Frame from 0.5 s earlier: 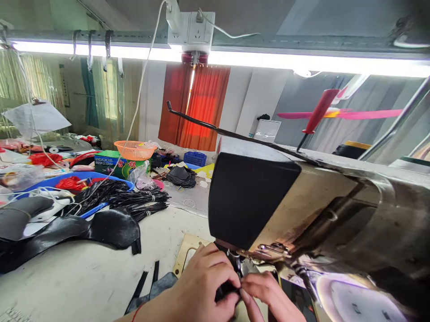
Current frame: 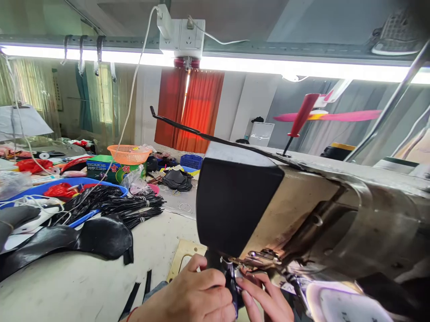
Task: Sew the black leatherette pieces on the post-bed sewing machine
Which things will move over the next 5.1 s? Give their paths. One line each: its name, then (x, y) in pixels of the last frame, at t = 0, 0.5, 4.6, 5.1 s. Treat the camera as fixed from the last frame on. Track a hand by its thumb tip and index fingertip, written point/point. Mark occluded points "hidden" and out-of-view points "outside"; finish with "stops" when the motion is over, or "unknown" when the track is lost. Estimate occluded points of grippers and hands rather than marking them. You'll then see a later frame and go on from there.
black leatherette piece: (223, 277) (222, 278) outside (151, 317)
left hand: (230, 297)/(232, 309) (230, 297)/(234, 300) (178, 274)/(178, 281) (148, 231)/(148, 228)

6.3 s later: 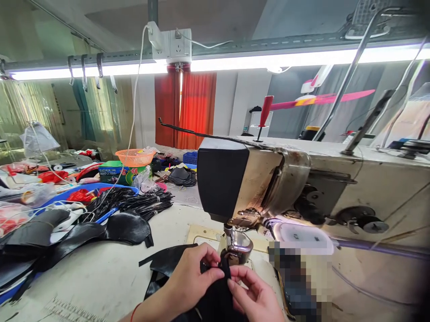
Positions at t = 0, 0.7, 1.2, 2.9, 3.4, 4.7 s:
black leatherette piece: (198, 291) (196, 289) (199, 293) (190, 286) (187, 291) (187, 292)
left hand: (220, 273)/(219, 266) (219, 279)/(225, 271) (216, 293)/(222, 289) (214, 292)/(223, 290) (221, 284)/(230, 295) (219, 279)/(232, 276)
right hand: (227, 277)/(227, 274) (227, 275)/(226, 276) (228, 277)/(232, 299) (231, 279)/(233, 303) (233, 274)/(234, 297) (232, 285)/(226, 285)

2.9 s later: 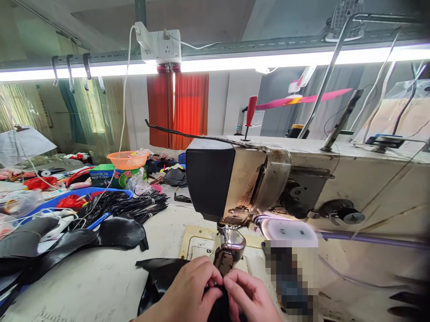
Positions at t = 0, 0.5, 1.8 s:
left hand: (209, 292)/(217, 289) (215, 283)/(224, 294) (213, 278)/(225, 275)
right hand: (224, 278)/(227, 302) (226, 272)/(229, 295) (225, 284)/(219, 284)

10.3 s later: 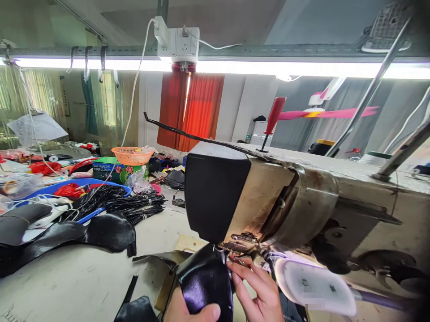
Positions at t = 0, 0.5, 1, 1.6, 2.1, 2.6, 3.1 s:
black leatherette piece: (204, 282) (204, 279) (203, 268) (202, 261) (199, 253) (195, 246) (193, 245)
right hand: (235, 278)/(228, 264) (235, 277)/(229, 264) (237, 278)/(229, 265) (237, 276)/(229, 266) (235, 276)/(229, 265) (235, 276)/(229, 265) (238, 297)/(223, 283)

